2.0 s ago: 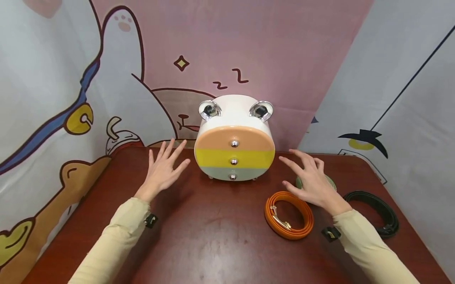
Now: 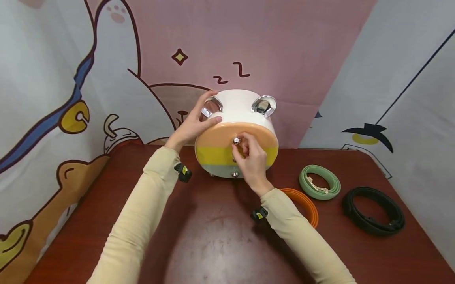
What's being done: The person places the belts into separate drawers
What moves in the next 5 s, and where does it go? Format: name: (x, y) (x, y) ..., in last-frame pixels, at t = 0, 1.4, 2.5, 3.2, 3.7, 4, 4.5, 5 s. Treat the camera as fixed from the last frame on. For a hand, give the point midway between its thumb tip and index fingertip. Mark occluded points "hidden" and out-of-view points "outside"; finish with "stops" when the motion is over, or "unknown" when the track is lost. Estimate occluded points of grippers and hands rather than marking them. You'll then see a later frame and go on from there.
peach plastic drawer: (236, 136) (235, 142) (237, 152) (237, 159) stops
right hand: (241, 140) (239, 152) (241, 170) (242, 182) (245, 185) (244, 185) (241, 188) (256, 182)

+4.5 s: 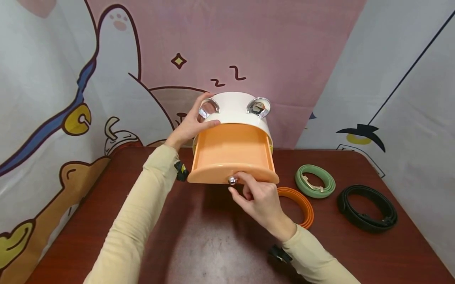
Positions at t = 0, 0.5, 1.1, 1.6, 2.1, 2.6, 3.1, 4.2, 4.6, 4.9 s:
coiled orange belt: (290, 209) (290, 209) (290, 209) (290, 209) (290, 209) (290, 209) (290, 209) (287, 207) (289, 201) (289, 196)
right hand: (237, 184) (251, 178) (269, 173) (282, 176) (291, 179) (292, 184) (290, 189) (295, 188) (298, 182) (301, 177)

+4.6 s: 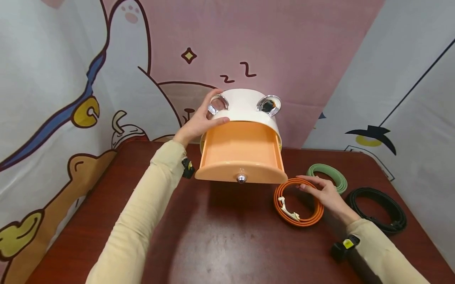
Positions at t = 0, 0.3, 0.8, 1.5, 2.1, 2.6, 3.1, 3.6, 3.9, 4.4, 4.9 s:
coiled orange belt: (299, 202) (300, 197) (306, 184) (312, 161) (318, 144) (303, 135) (278, 134) (259, 136) (252, 141) (247, 146) (247, 149)
right hand: (306, 182) (309, 177) (320, 164) (334, 142) (341, 122) (326, 112) (300, 111) (279, 115) (270, 120) (262, 124) (259, 126)

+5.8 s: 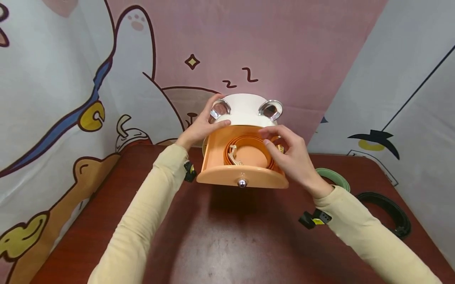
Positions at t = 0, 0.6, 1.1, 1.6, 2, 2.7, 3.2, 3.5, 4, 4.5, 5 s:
peach plastic drawer: (242, 166) (242, 166) (243, 167) (243, 167) (244, 163) (243, 155) (243, 150) (243, 148) (243, 145) (243, 141) (242, 139)
right hand: (267, 138) (254, 176) (246, 186) (246, 186) (247, 182) (247, 172) (247, 164) (247, 161) (248, 155) (247, 150) (247, 145)

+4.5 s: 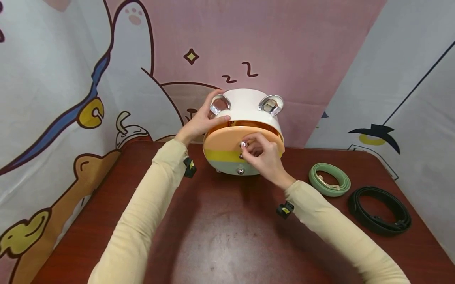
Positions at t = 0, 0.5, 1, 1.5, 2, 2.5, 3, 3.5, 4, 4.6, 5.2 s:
left hand: (231, 104) (231, 104) (231, 103) (230, 103) (231, 104) (231, 104) (231, 104) (234, 105) (237, 114) stops
right hand: (248, 146) (247, 141) (247, 139) (247, 138) (249, 138) (248, 139) (255, 151) (246, 159) (242, 159) (243, 160) (242, 163)

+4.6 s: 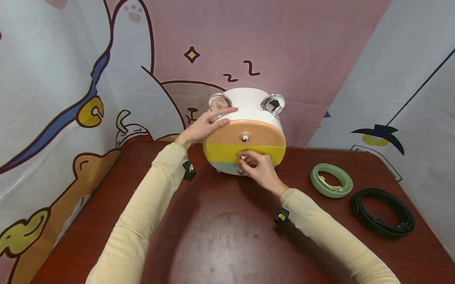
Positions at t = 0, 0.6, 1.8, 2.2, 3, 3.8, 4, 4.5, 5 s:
yellow plastic drawer: (243, 155) (244, 157) (244, 162) (244, 164) (245, 168) (245, 172) stops
right hand: (244, 160) (243, 164) (242, 177) (242, 179) (243, 187) (243, 192) (244, 193) (242, 197) (243, 202)

